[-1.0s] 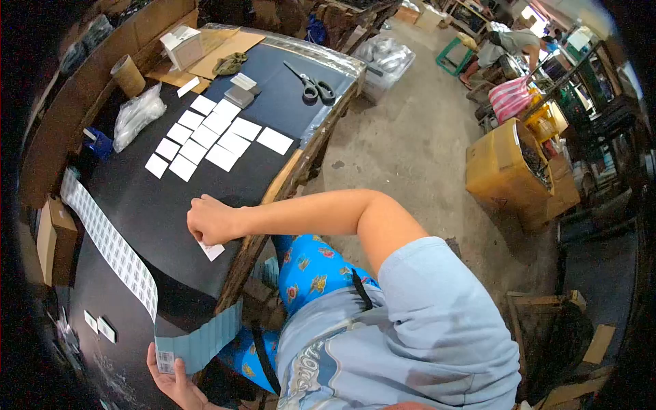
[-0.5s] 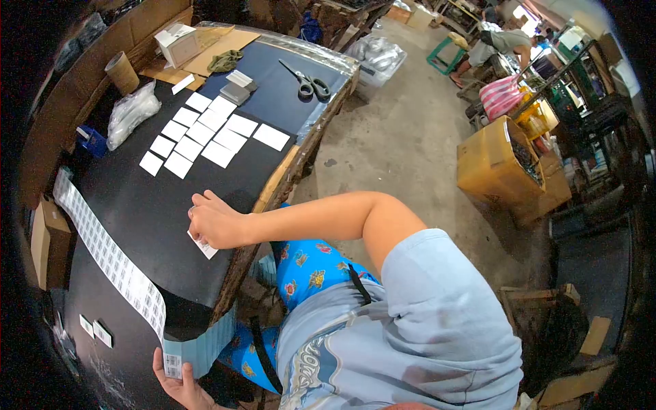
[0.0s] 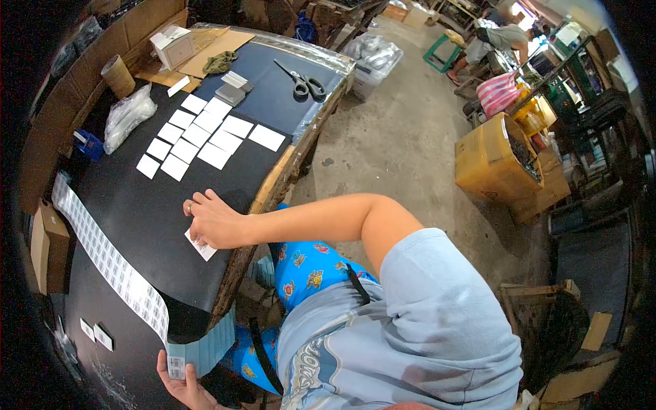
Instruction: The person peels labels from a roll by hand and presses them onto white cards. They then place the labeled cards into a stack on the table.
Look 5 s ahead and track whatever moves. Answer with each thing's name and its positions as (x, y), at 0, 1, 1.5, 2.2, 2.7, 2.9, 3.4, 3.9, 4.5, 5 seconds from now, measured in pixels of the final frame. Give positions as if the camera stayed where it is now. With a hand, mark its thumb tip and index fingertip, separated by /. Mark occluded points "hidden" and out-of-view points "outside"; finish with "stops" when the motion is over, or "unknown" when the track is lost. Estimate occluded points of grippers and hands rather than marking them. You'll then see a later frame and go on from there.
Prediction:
long strip of barcode labels: (133, 289) (138, 308) (139, 309) (139, 316) (133, 319) (135, 319) (129, 322) stops
small barcode label: (176, 363) (179, 364) (178, 362) (180, 360) (171, 351) (171, 346) (170, 337) (173, 337) (172, 336) (169, 322)
left hand: (189, 365)/(158, 349) (190, 367)/(166, 360) (190, 364)/(167, 357) (193, 364)/(168, 355) (183, 354)/(160, 347) (183, 351)/(159, 343) (184, 339)/(163, 329) (186, 328)/(170, 320) (185, 327)/(170, 320) (186, 335)/(155, 318)
right hand: (202, 245)/(196, 242) (224, 236)/(192, 231) (229, 259)/(199, 250) (231, 260)/(203, 252) (189, 242)/(163, 227) (207, 252)/(182, 241) (175, 326)/(155, 319) (173, 327)/(166, 326) (175, 324)/(170, 326) (169, 317)/(162, 319)

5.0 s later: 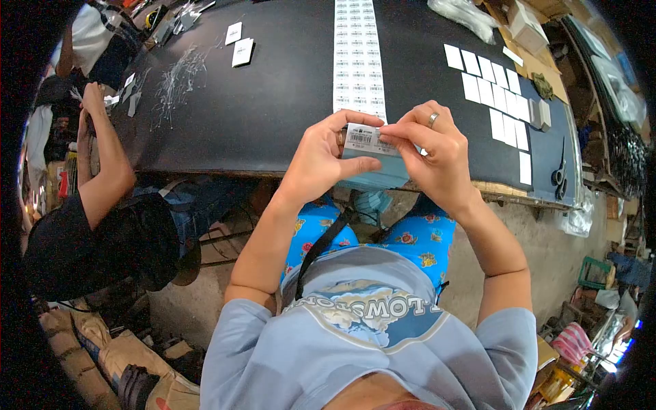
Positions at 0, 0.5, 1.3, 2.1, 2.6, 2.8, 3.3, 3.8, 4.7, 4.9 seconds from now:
long strip of barcode labels: (360, 84) (359, 87) (360, 89) (360, 90) (389, 87) (380, 86) (377, 84) (380, 83) (360, 96) (351, 99)
white card: (525, 168) (525, 168) (525, 168) (525, 168) (525, 168) (525, 168) (527, 169) (526, 169) (458, 140) (438, 139)
small barcode label: (386, 141) (387, 144) (379, 144) (387, 141) (474, 172) (533, 168) (527, 172) (527, 171) (457, 143) (437, 142)
left hand: (380, 166)/(378, 121) (380, 166)/(377, 128) (370, 136)/(380, 129) (359, 125)/(373, 120) (343, 130)/(353, 129) (319, 146)/(329, 146) (311, 147)/(320, 145) (316, 146)/(322, 145) (311, 166)/(317, 153) (311, 168)/(316, 155)
right hand: (393, 141)/(392, 134) (397, 145)/(396, 140) (392, 145)/(392, 139) (399, 163)/(388, 150) (483, 174)/(483, 166) (534, 167)/(534, 163) (530, 170)/(528, 165) (528, 169)/(527, 164) (459, 140)/(459, 135) (438, 140)/(438, 134)

